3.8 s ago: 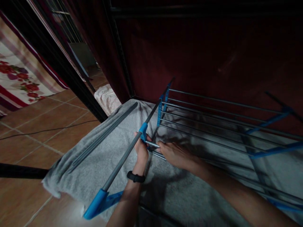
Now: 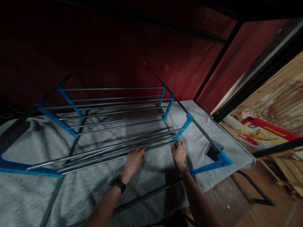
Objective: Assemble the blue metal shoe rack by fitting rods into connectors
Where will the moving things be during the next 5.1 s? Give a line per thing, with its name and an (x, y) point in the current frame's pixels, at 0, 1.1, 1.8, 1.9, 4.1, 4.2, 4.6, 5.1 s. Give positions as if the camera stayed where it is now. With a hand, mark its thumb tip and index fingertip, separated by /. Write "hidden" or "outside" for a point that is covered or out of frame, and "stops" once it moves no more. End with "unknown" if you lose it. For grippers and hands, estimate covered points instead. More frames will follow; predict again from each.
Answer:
blue and metal shoe rack: (130, 134) (130, 134) (130, 134) (131, 134) (127, 139) (125, 140) (120, 137) (122, 134)
silver metal rod: (130, 149) (129, 149) (130, 149) (131, 149) (125, 157) (122, 158) (122, 153) (124, 151)
left hand: (143, 154)/(146, 150) (140, 154)/(147, 147) (142, 153)/(148, 148) (142, 153)/(148, 147) (68, 168)/(61, 166) (67, 167)/(60, 166) (67, 168)/(61, 165) (69, 167)/(52, 175)

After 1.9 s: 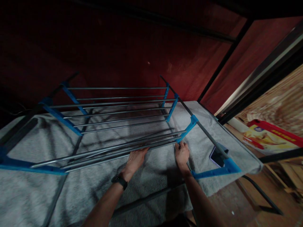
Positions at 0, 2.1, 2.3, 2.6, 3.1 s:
blue and metal shoe rack: (134, 134) (129, 139) (127, 140) (123, 136) (125, 134)
silver metal rod: (134, 149) (127, 158) (124, 158) (124, 153) (126, 151)
left hand: (144, 153)/(150, 148) (70, 166)/(64, 164) (70, 166)/(63, 165) (70, 166)/(64, 164) (72, 165)/(55, 173)

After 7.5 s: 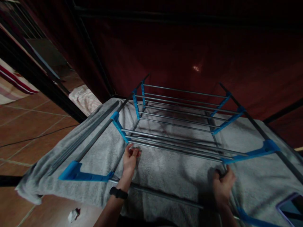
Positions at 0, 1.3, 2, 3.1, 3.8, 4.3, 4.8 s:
silver metal rod: hidden (172, 138) (170, 134) (163, 147) (169, 144) (171, 142) (178, 137)
left hand: (138, 149)/(134, 145) (146, 152)/(147, 152) (145, 153)/(146, 154) (148, 153)/(145, 149) (141, 145)/(139, 143) (143, 142)/(139, 144) (146, 132)/(145, 137)
right hand: (214, 173)/(222, 164) (188, 133)/(185, 133) (178, 128)/(177, 129) (197, 153)/(188, 148) (200, 149)/(190, 143) (200, 147)/(191, 141) (188, 143)/(183, 135)

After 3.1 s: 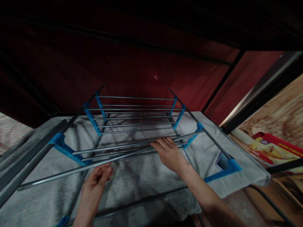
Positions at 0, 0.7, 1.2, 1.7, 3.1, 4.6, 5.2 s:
silver metal rod: (128, 154) (131, 150) (133, 147) (137, 140) (134, 138) stops
left hand: (113, 168)/(110, 166) (100, 161)/(98, 161) (102, 158)/(98, 161) (103, 146)/(105, 151) (77, 148)/(85, 149) (79, 140)/(79, 136) (78, 144)/(83, 144)
right hand: (159, 149)/(151, 147) (161, 144)/(153, 142) (161, 143)/(153, 141) (150, 143)/(144, 137) (145, 140)/(134, 136) (146, 140)/(135, 136) (141, 141)/(136, 138)

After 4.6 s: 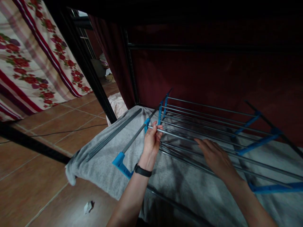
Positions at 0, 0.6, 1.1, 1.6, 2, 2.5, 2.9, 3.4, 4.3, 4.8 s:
silver metal rod: (200, 142) (201, 142) (201, 143) (200, 142) (200, 143) (201, 143) (201, 144) (201, 145) (201, 147) (202, 149)
left hand: (157, 125)/(157, 123) (156, 128)/(157, 129) (150, 130)/(149, 126) (150, 130)/(148, 128) (149, 130)/(148, 127) (150, 131)/(148, 126) (149, 141)/(149, 134) (150, 138)/(149, 134) (149, 138)/(149, 134) (151, 136)/(150, 136)
right hand: (205, 149)/(195, 140) (201, 148)/(195, 142) (201, 148)/(195, 142) (200, 147)/(196, 142) (201, 147)/(196, 142) (202, 151)/(195, 142) (199, 160)/(194, 150) (196, 156)/(194, 152) stops

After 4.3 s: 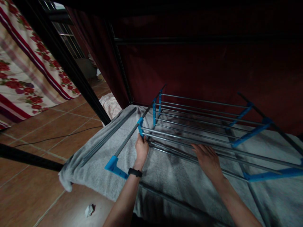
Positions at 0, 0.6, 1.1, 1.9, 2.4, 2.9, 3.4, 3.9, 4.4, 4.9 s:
silver metal rod: (196, 142) (197, 144) (197, 143) (197, 142) (199, 142) (198, 134) (198, 137) stops
left hand: (144, 137)/(144, 134) (146, 135)/(145, 135) (147, 134)/(146, 135) (145, 136)/(146, 137) (145, 135)/(146, 137) (146, 135)/(143, 127) (144, 127)/(143, 123) (145, 127)/(144, 125) (145, 127)/(144, 125) (145, 124)/(145, 126)
right hand: (194, 150)/(191, 145) (193, 152)/(190, 147) (194, 151)/(191, 146) (194, 150)/(190, 146) (193, 151)/(190, 146) (198, 147)/(209, 133) (203, 149)/(203, 139) (205, 147)/(205, 140) stops

